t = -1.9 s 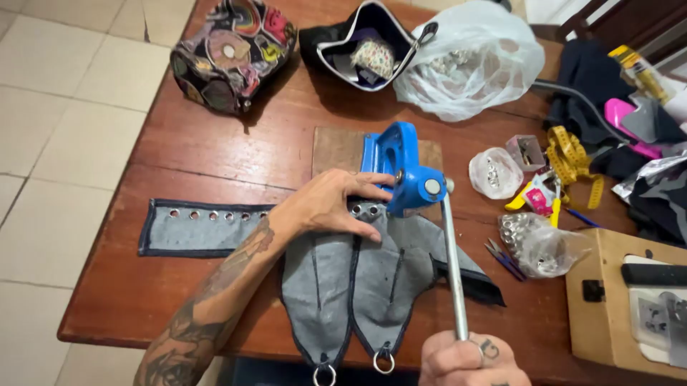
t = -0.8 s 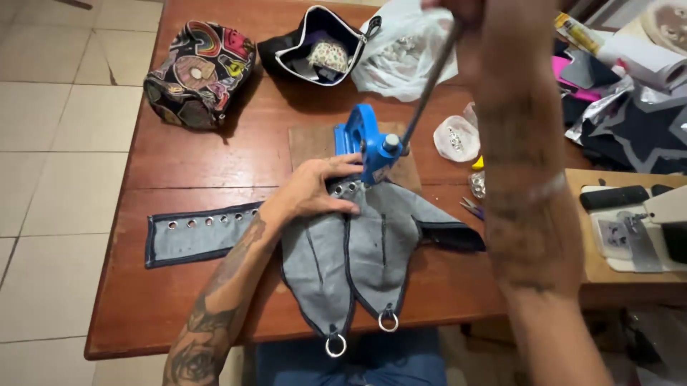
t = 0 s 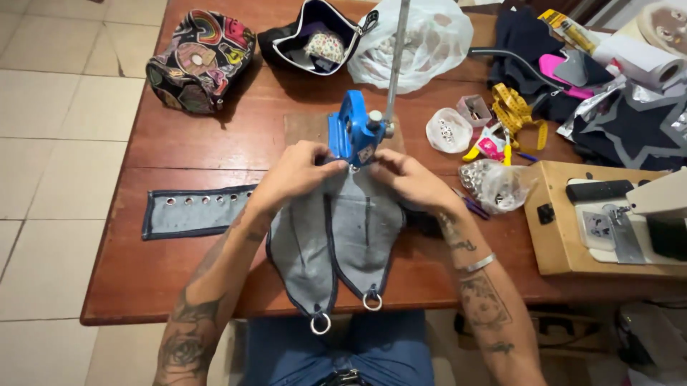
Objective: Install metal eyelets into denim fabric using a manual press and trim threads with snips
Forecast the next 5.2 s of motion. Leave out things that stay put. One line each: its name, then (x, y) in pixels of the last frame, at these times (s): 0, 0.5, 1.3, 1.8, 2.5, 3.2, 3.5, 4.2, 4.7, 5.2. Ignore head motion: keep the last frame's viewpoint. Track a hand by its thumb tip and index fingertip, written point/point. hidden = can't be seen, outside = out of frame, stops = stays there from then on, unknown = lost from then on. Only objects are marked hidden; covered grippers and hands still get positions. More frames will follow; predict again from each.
denim garment with eyelets and rings: (331, 223) (336, 247) (351, 307) (352, 306) (337, 270) (334, 228) (334, 226) (338, 228) stops
left hand: (348, 167)/(339, 167) (354, 202)/(353, 201) (368, 266)/(366, 266) (366, 263)/(366, 263) (363, 223)/(358, 219) (355, 163)/(343, 163) (347, 161)/(337, 157) (349, 174)/(353, 163) (356, 175)/(355, 161) (353, 178)/(351, 164)
right hand: (366, 164)/(359, 158) (364, 206)/(363, 200) (381, 269)/(377, 254) (374, 271)/(372, 263) (360, 222)/(359, 214) (355, 167)/(360, 164) (352, 166)/(359, 163) (357, 163)/(358, 161) (359, 172)/(356, 168) outside

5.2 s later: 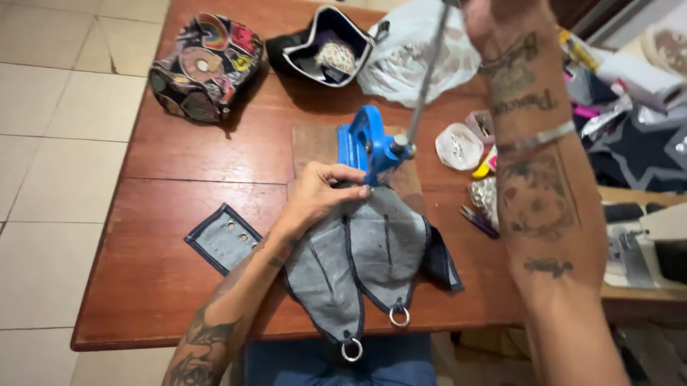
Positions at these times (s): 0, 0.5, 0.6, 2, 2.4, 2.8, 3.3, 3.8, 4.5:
denim garment with eyelets and rings: (352, 249) (352, 250) (349, 250) (356, 257) (356, 257) (356, 257) (355, 241) (344, 243) (353, 280)
blue eyelet press with metal lever: (380, 146) (341, 200) (363, 184) (392, 151) (419, 166) (403, 152) (389, 140) stops
left hand: (369, 194)/(368, 179) (369, 193)/(370, 176) (368, 193)/(370, 177) (374, 86)/(377, 129) (365, 104)/(369, 139) (349, 165)/(354, 158) (360, 176)/(352, 183) (362, 180)/(359, 184) (373, 236)/(373, 228)
right hand: outside (474, 354)/(465, 352) outside/(426, 363) unknown

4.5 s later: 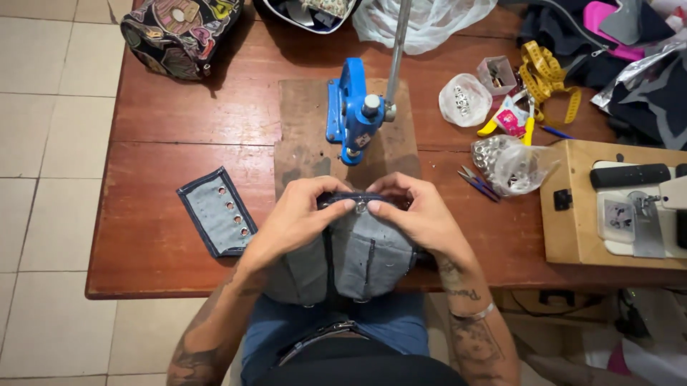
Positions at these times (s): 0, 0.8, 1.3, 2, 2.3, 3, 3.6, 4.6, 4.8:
denim garment with eyelets and rings: (335, 249) (344, 255) (344, 254) (345, 257) (344, 256) (343, 257) (346, 263) (348, 253) (348, 253)
left hand: (352, 207)/(354, 198) (353, 211)/(356, 214) (360, 213)/(360, 216) (363, 213)/(365, 217) (361, 213)/(363, 218) (356, 207)/(357, 211) (363, 213)/(363, 218) (362, 207)/(363, 211) (362, 205)/(363, 211)
right hand: (367, 208)/(369, 188) (375, 214)/(387, 193) (370, 215)/(378, 204) (365, 215)/(370, 211) (381, 202)/(374, 207) (372, 218)/(381, 212) (373, 217)/(374, 221) (392, 202)/(392, 196) (375, 210)/(378, 201)

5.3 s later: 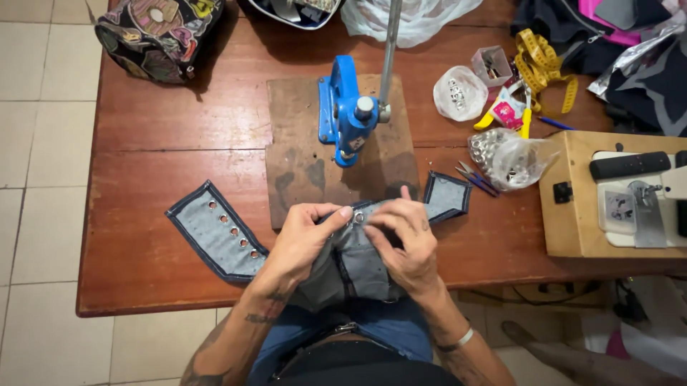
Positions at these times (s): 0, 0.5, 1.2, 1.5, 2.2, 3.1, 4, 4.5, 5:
denim garment with eyelets and rings: (343, 262) (345, 262) (342, 264) (341, 261) (341, 264) (340, 257) (334, 248) (340, 248) (344, 244)
small silver eyelet ring: (357, 217) (359, 222) (360, 220) (358, 219) (357, 219) (355, 218) (351, 215) (368, 185) (383, 157)
left hand: (356, 211)/(358, 215) (354, 211)/(357, 214) (363, 230)/(360, 224) (356, 221)/(359, 220) (359, 215)/(361, 217) (352, 214)/(359, 211) (343, 194)/(341, 187) (342, 196)/(339, 190) (346, 197)/(343, 186)
right hand: (362, 228)/(370, 218) (376, 216)/(368, 208) (369, 223)/(363, 215) (367, 219)/(364, 209) (366, 218)/(361, 209) (368, 218)/(361, 196) (356, 229)/(358, 213) (382, 199)/(379, 195) (382, 188)/(385, 170)

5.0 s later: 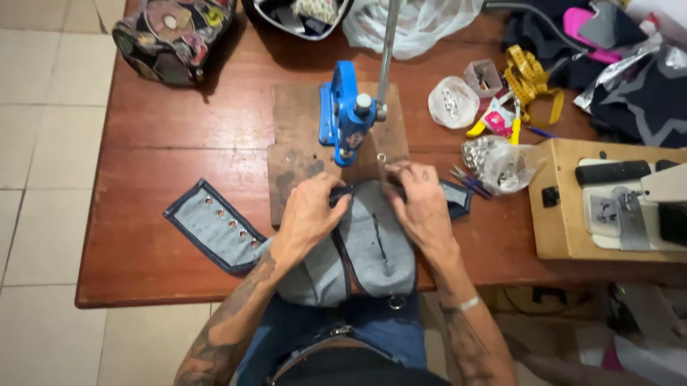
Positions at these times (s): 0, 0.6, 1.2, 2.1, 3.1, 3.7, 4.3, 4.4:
denim garment with eyelets and rings: (343, 244) (332, 256) (332, 263) stops
small silver eyelet ring: hidden (354, 209) (355, 221) hidden hidden (425, 148) stops
left hand: (347, 199)/(345, 189) (347, 215)/(348, 209) (346, 228)/(353, 222) (346, 217)/(349, 208) (342, 223)/(346, 213) stops
right hand: (382, 191)/(385, 174) (364, 214)/(358, 209) (357, 224)/(354, 215) (361, 211)/(352, 203) (389, 179)/(388, 135) (495, 182)/(491, 173) (509, 176)/(510, 169) (525, 168)/(526, 163)

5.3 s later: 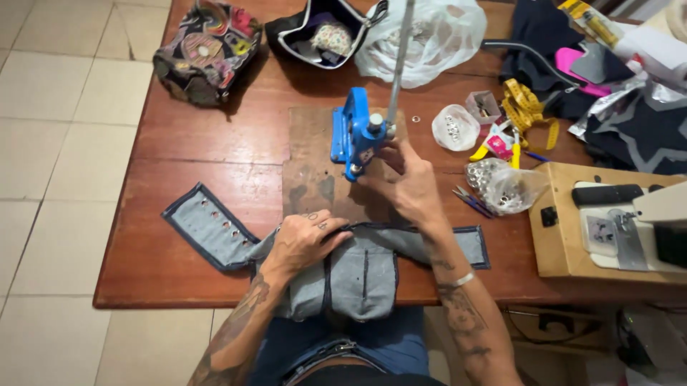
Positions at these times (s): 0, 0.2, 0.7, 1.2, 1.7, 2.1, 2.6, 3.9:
denim garment with eyelets and rings: (331, 270) (333, 268) (335, 269) (336, 269) (332, 264) (333, 249) (330, 227) (328, 230)
left hand: (346, 234)/(347, 225) (347, 233)/(349, 225) (350, 232)/(351, 224) (349, 234)/(351, 226) (351, 217)/(352, 213) (348, 203)/(351, 203) (344, 160)/(342, 165) (342, 159)/(342, 158)
right hand: (362, 178)/(379, 139) (458, 137)/(456, 125) (456, 134)/(454, 128) (454, 127)/(455, 117) (430, 168)/(426, 175) (364, 201)/(366, 200) (367, 159)/(368, 170) (359, 172)/(367, 163)

